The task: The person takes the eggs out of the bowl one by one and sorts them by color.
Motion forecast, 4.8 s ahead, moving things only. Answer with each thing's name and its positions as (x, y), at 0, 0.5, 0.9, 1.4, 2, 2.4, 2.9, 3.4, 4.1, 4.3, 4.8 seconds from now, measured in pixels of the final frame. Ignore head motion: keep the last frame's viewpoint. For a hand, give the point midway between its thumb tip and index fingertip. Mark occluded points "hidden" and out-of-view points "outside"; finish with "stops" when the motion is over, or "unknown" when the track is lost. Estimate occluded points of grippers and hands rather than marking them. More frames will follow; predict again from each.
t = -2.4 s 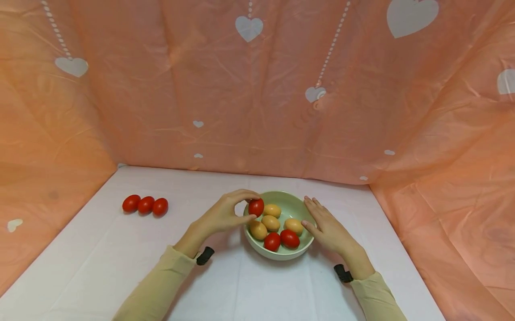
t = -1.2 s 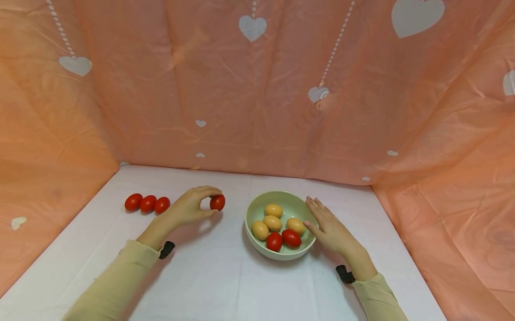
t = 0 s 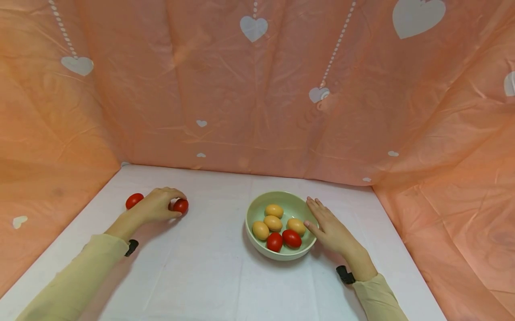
left hand: (180, 208) (177, 209) (175, 209) (177, 208) (199, 199) (221, 198) (251, 206) (273, 228) (277, 240) stops

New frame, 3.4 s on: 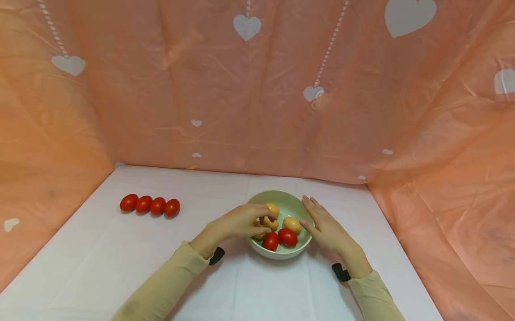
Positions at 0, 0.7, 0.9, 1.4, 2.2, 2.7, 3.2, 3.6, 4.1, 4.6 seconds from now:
red egg: (270, 241) (272, 241) (273, 241) (274, 240) (274, 234) (271, 222) (255, 210) (235, 207) (211, 206) (196, 210)
left hand: (269, 227) (273, 239) (274, 240) (274, 242) (273, 235) (270, 224) (253, 213) (234, 208) (211, 209) (195, 211)

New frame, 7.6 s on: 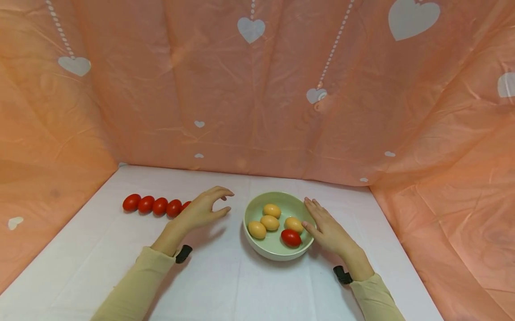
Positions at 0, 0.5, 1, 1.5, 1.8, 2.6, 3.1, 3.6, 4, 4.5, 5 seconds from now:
red egg: (291, 238) (291, 238) (291, 238) (292, 239) (291, 238) (290, 237) (289, 237) (288, 231) (282, 218) (261, 202) (235, 200)
left hand: (229, 203) (258, 210) (282, 228) (290, 237) (293, 240) (291, 240) (290, 240) (289, 234) (283, 221) (260, 205) (234, 202)

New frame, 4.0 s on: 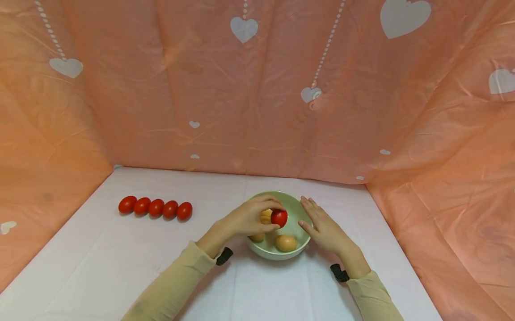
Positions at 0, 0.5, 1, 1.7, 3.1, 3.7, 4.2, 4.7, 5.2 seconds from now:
red egg: (278, 218) (257, 202) (231, 200) (205, 210) (199, 212) (199, 212) (203, 213) stops
left hand: (279, 220) (256, 205) (230, 203) (205, 212) (198, 213) (197, 212) (208, 203) (235, 201) (263, 204)

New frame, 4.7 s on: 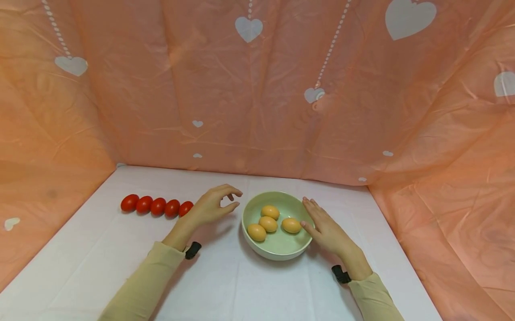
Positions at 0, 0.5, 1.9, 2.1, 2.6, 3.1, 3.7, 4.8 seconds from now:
yellow egg: (270, 212) (270, 212) (275, 215) (275, 215) (276, 216) (277, 216) (272, 206) (219, 203)
left hand: (237, 201) (265, 204) (279, 218) (279, 218) (280, 220) (281, 217) (275, 209) (219, 205)

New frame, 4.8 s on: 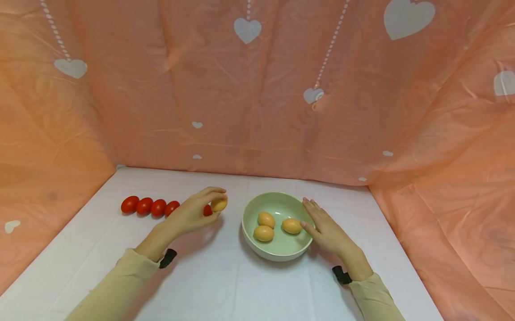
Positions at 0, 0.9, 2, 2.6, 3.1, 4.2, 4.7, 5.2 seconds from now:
yellow egg: (219, 204) (167, 217) (111, 239) (111, 240) (111, 240) hidden (111, 240) (111, 240)
left hand: (220, 206) (167, 219) (113, 240) (113, 241) (113, 240) (161, 216) (210, 209) (250, 212)

